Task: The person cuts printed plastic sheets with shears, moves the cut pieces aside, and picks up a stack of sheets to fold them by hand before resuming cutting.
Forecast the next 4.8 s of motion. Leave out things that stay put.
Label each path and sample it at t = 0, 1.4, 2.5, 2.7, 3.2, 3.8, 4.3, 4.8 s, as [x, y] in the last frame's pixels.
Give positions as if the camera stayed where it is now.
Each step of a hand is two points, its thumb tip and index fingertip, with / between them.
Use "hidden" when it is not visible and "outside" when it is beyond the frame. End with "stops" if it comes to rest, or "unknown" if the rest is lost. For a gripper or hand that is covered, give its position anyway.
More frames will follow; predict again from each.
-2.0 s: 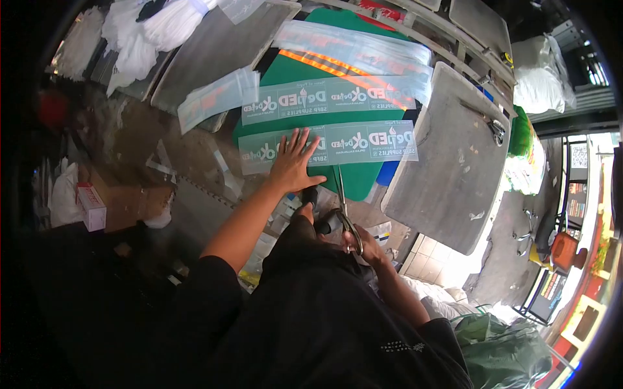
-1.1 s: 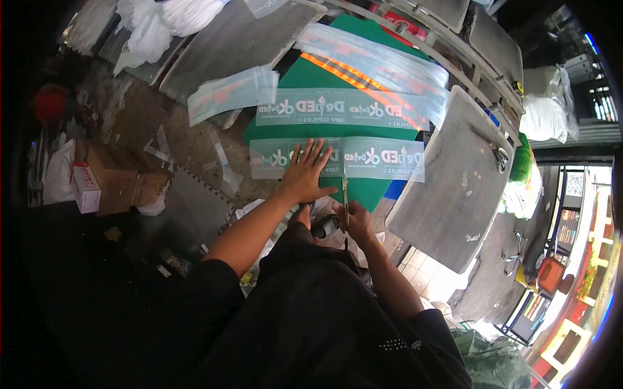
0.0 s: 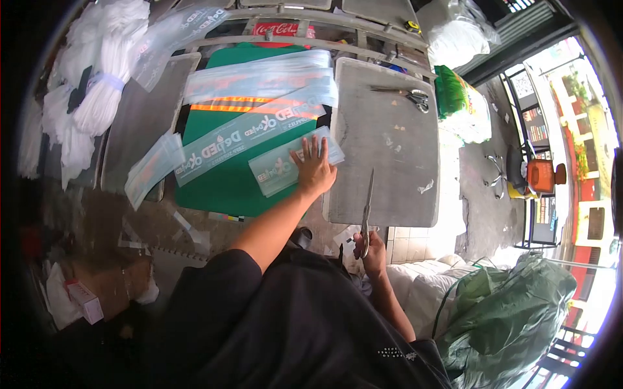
large metal shears: [366, 219] [281, 160] [261, 204] [261, 207] [256, 194] [311, 200] [347, 226] [298, 187]
printed translucent plastic sheet: [292, 163] [155, 172] stops
printed plastic half-sheet: [302, 159] [153, 167] hidden hidden hidden hidden hidden hidden
printed translucent plastic sheet: [248, 133] [248, 133] [241, 168] [239, 170] [216, 177] [255, 159] [283, 152] [219, 198]
printed plastic half-sheet: hidden hidden hidden hidden [308, 149] [308, 149] [298, 149] [228, 177]
left hand: [330, 163]/[323, 137] [174, 168]/[157, 151] [241, 188]/[228, 156] [241, 187]/[226, 155] [234, 185]/[226, 154] [275, 158]/[273, 131] [318, 160]/[313, 128] [203, 185]/[204, 187]
right hand: [355, 232]/[360, 239] [269, 178]/[278, 186] [254, 216]/[263, 223] [251, 219]/[263, 225] [245, 199]/[259, 210] [297, 208]/[307, 217] [334, 233]/[337, 243] [289, 200]/[297, 209]

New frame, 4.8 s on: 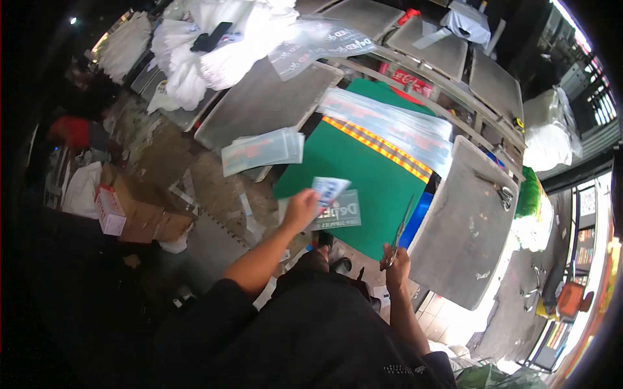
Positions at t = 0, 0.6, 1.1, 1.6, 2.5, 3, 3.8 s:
large metal shears: [399, 234] [379, 232] [374, 230] [346, 200] [317, 181] [357, 203] [447, 242]
printed translucent plastic sheet: [319, 210] [317, 222] [285, 180] [180, 187] [249, 146] [256, 150] [261, 150]
printed plastic half-sheet: [326, 194] [326, 211] [297, 174] [193, 181] [274, 148] [269, 156] hidden
left hand: [317, 193]/[315, 195] [327, 238]/[327, 209] [262, 194]/[258, 181] [175, 189]/[176, 183] [252, 156]/[244, 134] [261, 156]/[253, 134] [376, 129]/[376, 128]
right hand: [388, 242]/[388, 252] [367, 240]/[370, 250] [364, 237]/[366, 242] [336, 210]/[341, 219] [306, 183]/[311, 190] [342, 208]/[346, 216] [437, 243]/[441, 249]

